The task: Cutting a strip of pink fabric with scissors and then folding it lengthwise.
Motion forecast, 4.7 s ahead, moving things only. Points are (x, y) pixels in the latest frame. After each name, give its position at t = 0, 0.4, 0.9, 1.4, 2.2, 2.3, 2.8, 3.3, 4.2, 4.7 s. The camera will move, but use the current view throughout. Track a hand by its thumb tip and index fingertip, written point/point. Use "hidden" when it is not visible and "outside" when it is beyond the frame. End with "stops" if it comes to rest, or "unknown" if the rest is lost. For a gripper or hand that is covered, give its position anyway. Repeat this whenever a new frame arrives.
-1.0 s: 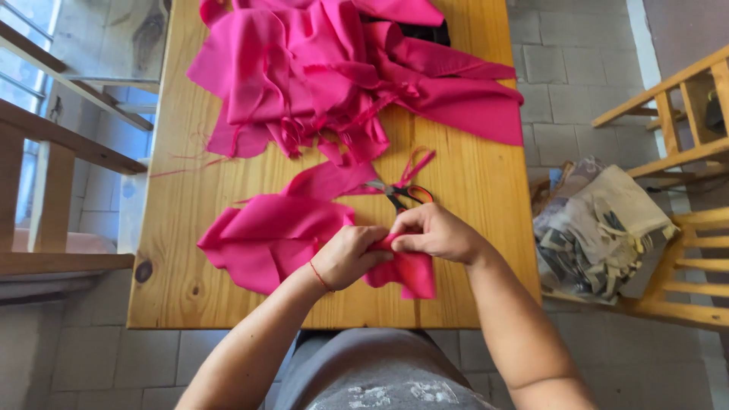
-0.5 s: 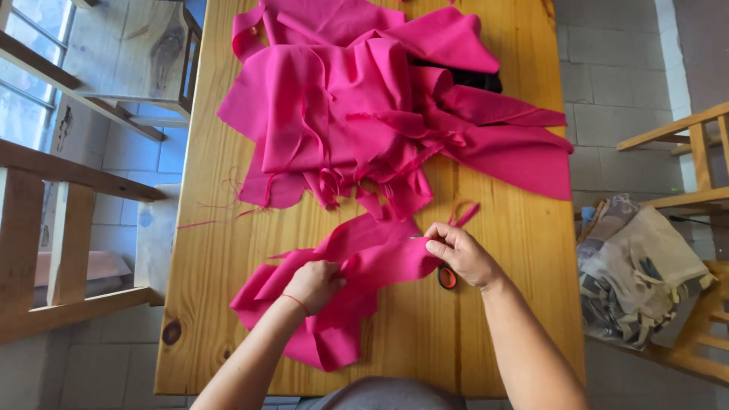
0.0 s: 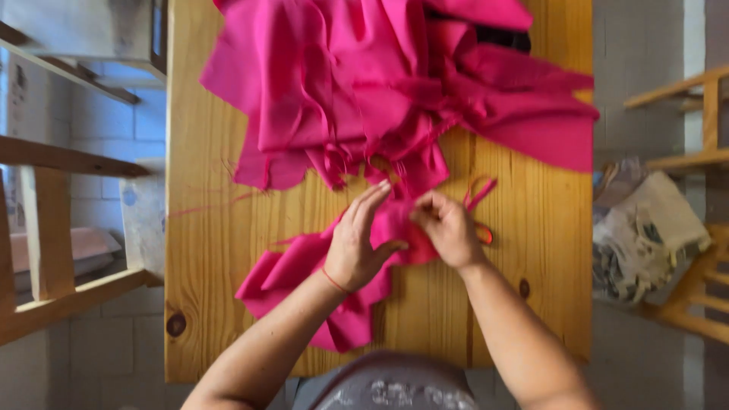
pink fabric strip: (404, 230) (415, 244) (446, 298) (469, 340) (502, 356) (496, 348) (480, 319) (477, 318) (470, 331) (469, 335)
left hand: (411, 249)/(391, 187) (412, 251)/(418, 228) (462, 312)/(465, 280) (495, 337)/(492, 361) (492, 380)/(505, 361) (489, 357)/(484, 350) (452, 314)/(451, 325) (452, 336)/(444, 328) (457, 342)/(450, 350) (464, 357)/(459, 350)
right hand: (405, 213)/(405, 213) (425, 263)/(425, 219) (452, 297)/(467, 273) (470, 333)/(473, 308) (540, 314)/(535, 307) (549, 321)/(542, 313) (545, 292)/(541, 285) (534, 289)/(522, 269) (510, 287)/(496, 270) (500, 297)/(487, 286)

